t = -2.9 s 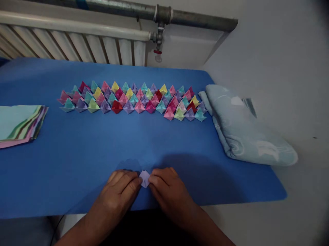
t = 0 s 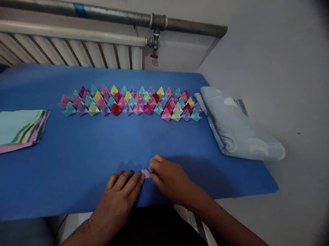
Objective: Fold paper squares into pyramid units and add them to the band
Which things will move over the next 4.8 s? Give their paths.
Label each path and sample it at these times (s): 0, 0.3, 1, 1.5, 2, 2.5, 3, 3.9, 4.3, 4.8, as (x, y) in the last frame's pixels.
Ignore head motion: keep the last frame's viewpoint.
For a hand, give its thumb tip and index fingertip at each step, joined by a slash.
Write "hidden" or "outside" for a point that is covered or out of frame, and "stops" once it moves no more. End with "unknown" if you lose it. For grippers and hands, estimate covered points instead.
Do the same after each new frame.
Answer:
lavender origami unit: (146, 174) (143, 178) (127, 133) (128, 129) (128, 130) (127, 129) (126, 131) (125, 132) (124, 134) (126, 135)
left hand: (131, 187)/(145, 175) (129, 182)/(139, 172) (118, 125)/(122, 126) (125, 131)/(127, 131) (126, 129)/(128, 132) (119, 128)/(120, 131) (127, 133)/(125, 130) (120, 130)/(123, 127) (121, 131)/(122, 134) (123, 131)/(125, 132)
right hand: (154, 172)/(150, 173) (149, 180)/(142, 177) (132, 136)/(127, 134) (131, 133)/(126, 130) (131, 130)/(128, 133) (137, 128)/(136, 132) (135, 131)/(133, 134) (132, 137)/(130, 140) (128, 133)/(126, 130) (129, 133)/(129, 136)

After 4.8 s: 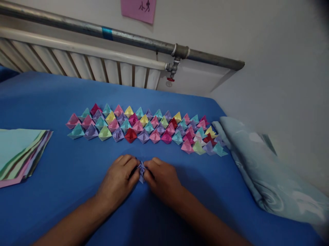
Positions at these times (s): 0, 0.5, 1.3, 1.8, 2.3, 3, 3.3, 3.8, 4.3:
lavender origami unit: (142, 172) (142, 172) (142, 172) (145, 171) (142, 179) (142, 188) (141, 188) (142, 184) (141, 183)
left hand: (139, 167)/(141, 168) (139, 166)/(140, 168) (139, 166)/(138, 170) (135, 164)/(140, 160) (134, 160)/(138, 158) (140, 179)/(143, 178) (141, 182)/(143, 180) (140, 176)/(143, 178) (140, 174)/(141, 176)
right hand: (145, 169)/(144, 172) (146, 167)/(143, 168) (145, 167)/(145, 170) (153, 172)/(150, 171) (153, 181)/(148, 189) (151, 188)/(147, 184) (146, 185)/(146, 184) (148, 180)/(147, 183) (146, 177)/(146, 179)

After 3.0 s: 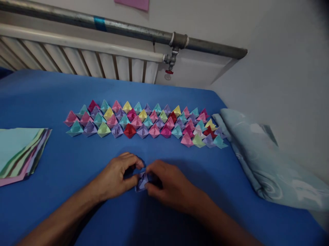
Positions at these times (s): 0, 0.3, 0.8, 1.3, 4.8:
lavender origami unit: (142, 181) (142, 181) (143, 178) (142, 177) (138, 170)
left hand: (140, 173)/(143, 172) (141, 176)/(143, 173) (140, 170)/(144, 172) (140, 168)/(141, 170) (136, 170)/(133, 175)
right hand: (152, 181)/(147, 177) (147, 179)/(146, 178) (148, 174)/(147, 177) (146, 171)/(147, 173) unknown

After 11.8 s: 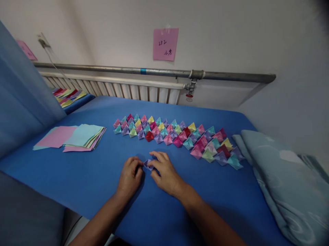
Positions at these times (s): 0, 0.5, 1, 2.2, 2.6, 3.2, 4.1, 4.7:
lavender origami unit: (148, 165) (147, 163) (149, 165) (150, 165) (152, 167) stops
left hand: (139, 166)/(144, 165) (140, 166)/(145, 166) (146, 162)/(146, 161) (145, 157)/(147, 158) (149, 162)/(155, 160) (154, 162)/(159, 164) (148, 166)/(150, 165) (148, 167)/(149, 168)
right hand: (155, 170)/(146, 167) (152, 172)/(145, 170) (166, 158)/(162, 158) (166, 158)/(163, 157) (167, 156)/(164, 156) (167, 155)/(164, 154) (167, 159)/(161, 157) (163, 165)/(158, 166)

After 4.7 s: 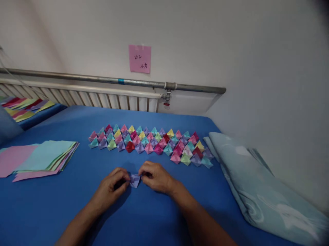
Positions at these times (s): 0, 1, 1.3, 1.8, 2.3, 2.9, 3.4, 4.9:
lavender origami unit: (135, 180) (166, 159) stops
left hand: (128, 181)/(130, 182) (140, 167)/(146, 166) (140, 167)/(145, 167) (140, 169)/(144, 166) (140, 169)/(144, 167) (140, 169)/(143, 167) (140, 170)/(143, 167) (137, 169)/(139, 165)
right hand: (145, 176)/(139, 178) (169, 161)/(166, 162) (172, 163)/(169, 166) (166, 170)/(163, 168) (173, 165)/(169, 166) (180, 162)/(176, 162) (175, 161)/(173, 157) (142, 188)/(146, 188)

